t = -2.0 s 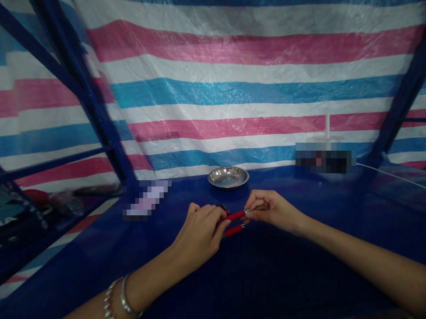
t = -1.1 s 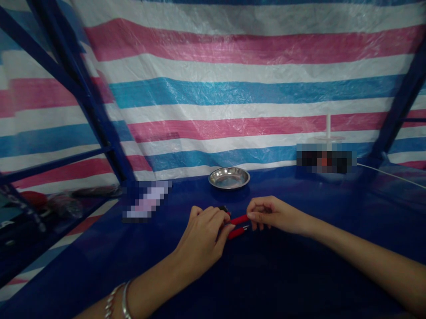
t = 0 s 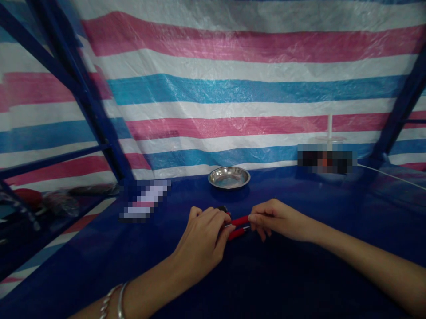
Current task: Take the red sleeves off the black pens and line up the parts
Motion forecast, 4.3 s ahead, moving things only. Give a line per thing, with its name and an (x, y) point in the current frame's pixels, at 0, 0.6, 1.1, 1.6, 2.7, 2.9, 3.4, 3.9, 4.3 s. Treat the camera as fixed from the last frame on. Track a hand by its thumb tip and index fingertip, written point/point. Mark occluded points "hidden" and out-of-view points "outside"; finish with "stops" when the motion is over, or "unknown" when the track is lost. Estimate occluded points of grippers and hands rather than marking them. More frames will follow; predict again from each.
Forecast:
right hand: (248, 219)/(254, 234) (247, 221)/(251, 223) (253, 220)/(248, 222) (252, 220)/(247, 220) (252, 219)/(251, 224) (251, 218)/(248, 221) (252, 220)/(251, 225) (253, 222)/(257, 228) (252, 224)/(252, 226)

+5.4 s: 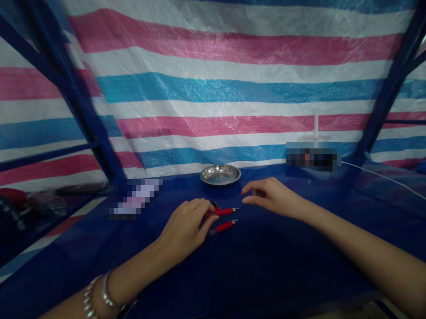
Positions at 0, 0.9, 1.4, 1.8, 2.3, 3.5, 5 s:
red-grip pen: hidden (211, 212) (211, 212) (210, 213) (220, 209) (223, 210) (225, 213)
left hand: (216, 217)/(216, 217) (207, 212)/(208, 212) (206, 217)/(205, 215) (205, 216)/(203, 218) (213, 214)/(213, 217) (216, 217)/(215, 219) (217, 219)/(217, 221)
right hand: (244, 201)/(241, 197) (260, 204)/(256, 202) (253, 202)/(254, 202) (247, 201)/(246, 200) (238, 206)/(240, 203) (237, 210)/(237, 204) (236, 201)/(245, 216)

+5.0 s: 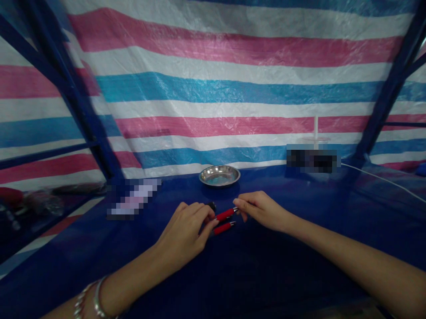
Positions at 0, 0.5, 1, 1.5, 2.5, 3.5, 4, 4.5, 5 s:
red-grip pen: (222, 215) (221, 215) (220, 214) (220, 215) (213, 211) (212, 216) (212, 216) (212, 216) hidden
black-grip pen: (207, 209) (207, 209) (207, 209) (207, 209) (207, 209) (207, 209) (206, 212) (213, 206) (219, 209)
left hand: (215, 221)/(214, 224) (214, 220)/(213, 222) (213, 219)/(213, 222) (213, 219)/(213, 222) (205, 213)/(204, 215) (198, 210)/(199, 209) (200, 216)/(199, 214) (206, 211)/(207, 211) (211, 216)/(213, 216)
right hand: (234, 203)/(242, 219) (233, 213)/(235, 216) (234, 212)/(234, 212) (235, 212)/(236, 217) (244, 196)/(243, 197) (257, 202)/(252, 201) (259, 203)/(253, 202) (240, 201)/(236, 199) (235, 207)/(234, 203)

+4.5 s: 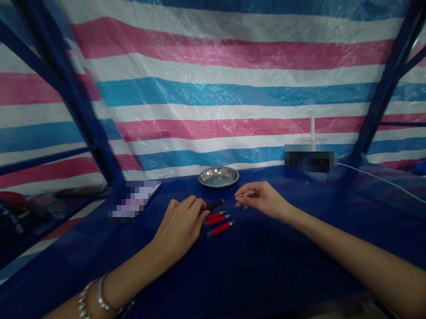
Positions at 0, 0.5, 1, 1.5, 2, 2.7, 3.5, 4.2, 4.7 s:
black-grip pen: (212, 206) (218, 209) (218, 211) (219, 210) (218, 212) (220, 214) (219, 211) stops
left hand: (206, 211)/(206, 211) (210, 216)/(212, 216) (211, 217)/(212, 217) (212, 217)/(214, 213) (213, 219)/(214, 217) (212, 220)/(213, 223) (212, 218)/(213, 219) stops
right hand: (238, 201)/(235, 199) (233, 207)/(232, 203) (231, 210)/(231, 205) (231, 211)/(233, 206) (232, 209)/(234, 211) (230, 210)/(233, 208) (232, 209)/(235, 212) stops

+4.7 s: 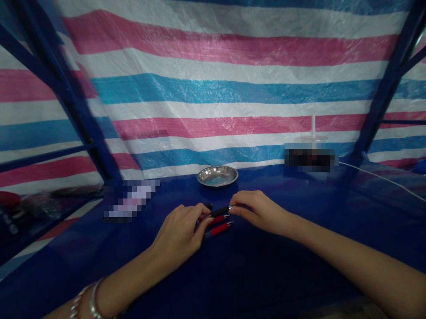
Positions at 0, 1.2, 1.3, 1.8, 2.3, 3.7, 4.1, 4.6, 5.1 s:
black-grip pen: (217, 212) (205, 207) (202, 210) (206, 214) stops
black-grip pen: (208, 206) (208, 206) (208, 206) (208, 206) (208, 206) (216, 211) stops
left hand: (209, 218)/(211, 220) (195, 211)/(195, 211) (193, 213)/(193, 214) (195, 210)/(195, 208) (195, 213)/(196, 212) (209, 218)/(210, 219) stops
right hand: (231, 211)/(231, 215) (237, 198)/(238, 198) (240, 195)/(241, 195) (254, 197)/(253, 188) (255, 197)/(255, 196) (231, 210)/(230, 204) (231, 212)/(231, 205) (228, 206)/(229, 210) (229, 211)/(226, 205)

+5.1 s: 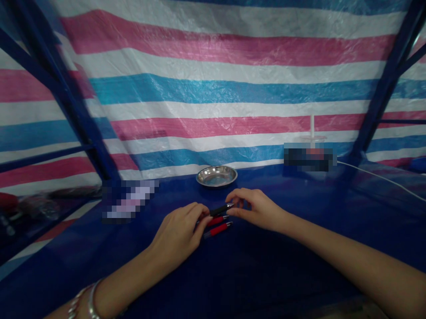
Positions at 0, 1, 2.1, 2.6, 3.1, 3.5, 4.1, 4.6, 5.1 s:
red-grip pen: (218, 229) (218, 229) (218, 229) (218, 229) (218, 217) (217, 216) (218, 212) stops
black-grip pen: (216, 212) (216, 212) (201, 213) (208, 207) hidden hidden hidden hidden hidden
left hand: (208, 217)/(209, 218) (208, 218)/(209, 219) (193, 211)/(194, 211) (214, 238)/(210, 234) (212, 222)/(213, 222) (215, 224)/(211, 221) (211, 218)/(209, 225) stops
right hand: (229, 212)/(226, 206) (231, 206)/(233, 213) (232, 208)/(231, 208) (232, 209)/(231, 210) (230, 211)/(236, 222) (229, 208)/(234, 222) (230, 205)/(234, 216) stops

